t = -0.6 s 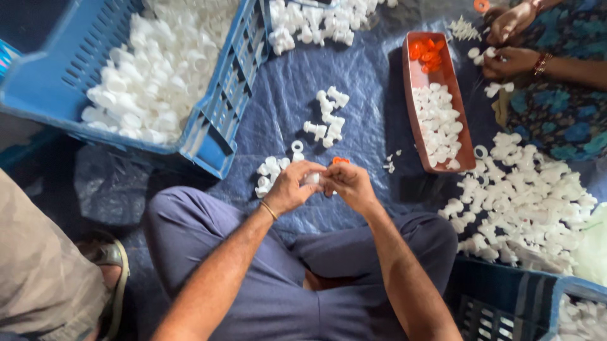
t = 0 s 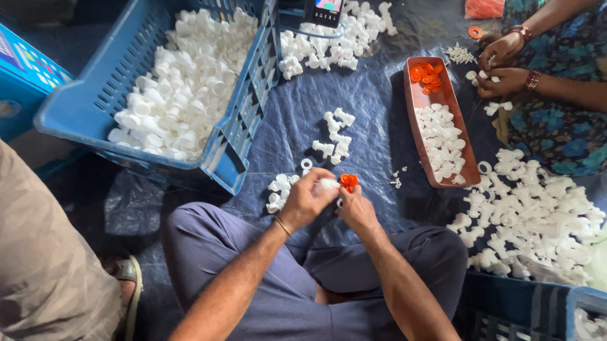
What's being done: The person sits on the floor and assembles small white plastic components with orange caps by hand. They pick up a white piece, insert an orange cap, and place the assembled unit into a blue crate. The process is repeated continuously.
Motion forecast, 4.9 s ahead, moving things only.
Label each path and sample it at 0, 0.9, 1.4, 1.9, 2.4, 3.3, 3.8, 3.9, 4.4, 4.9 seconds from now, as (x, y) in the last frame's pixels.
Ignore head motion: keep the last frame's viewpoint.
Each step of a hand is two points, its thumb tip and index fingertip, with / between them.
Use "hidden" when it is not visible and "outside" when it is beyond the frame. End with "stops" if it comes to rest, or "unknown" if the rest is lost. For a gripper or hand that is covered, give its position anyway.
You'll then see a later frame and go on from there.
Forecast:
white plastic tap body: (327, 185) (281, 156) (270, 164) (304, 183) (314, 195) (333, 193) (337, 208) (338, 207) (340, 213) (337, 216)
white plastic ring: (340, 202) (372, 180) (384, 174) stops
small white plastic collar: hidden hidden hidden hidden hidden (382, 177) (346, 204) (344, 204) hidden hidden
left hand: (337, 191)/(336, 177) (286, 160)/(283, 148) (254, 163)/(265, 151) (300, 179)/(304, 169) (316, 195)/(316, 185) (337, 199)/(335, 187) (342, 216)/(340, 196) (341, 214)/(342, 192) (337, 213)/(340, 202) (334, 215)/(329, 207)
right hand: (336, 213)/(340, 191) (361, 188)/(368, 171) (330, 187)/(334, 173) (368, 173)/(352, 173) (497, 166)/(496, 163) (388, 178)/(383, 168) (349, 206)/(342, 193) (342, 211)/(340, 193) (345, 204)/(345, 217) (334, 226)/(333, 209)

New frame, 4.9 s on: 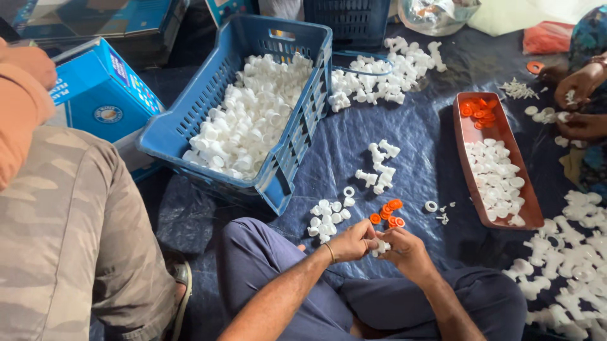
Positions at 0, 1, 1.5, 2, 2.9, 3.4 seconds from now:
white plastic tap body: (381, 247) (381, 230) (383, 251) (383, 259) hidden hidden
white plastic tap body: (383, 182) (383, 182) (383, 182) (383, 182) (383, 182) (367, 194)
left hand: (378, 245)/(373, 237) (380, 230)/(374, 223) (385, 246)/(379, 242) (377, 257)/(383, 250) (345, 200)/(335, 193) (356, 200)/(350, 199)
right hand: (378, 257)/(378, 239) (384, 235)/(384, 238) (389, 230)/(387, 230) (377, 245)/(379, 227) (405, 198)/(408, 191) (371, 209)/(370, 196)

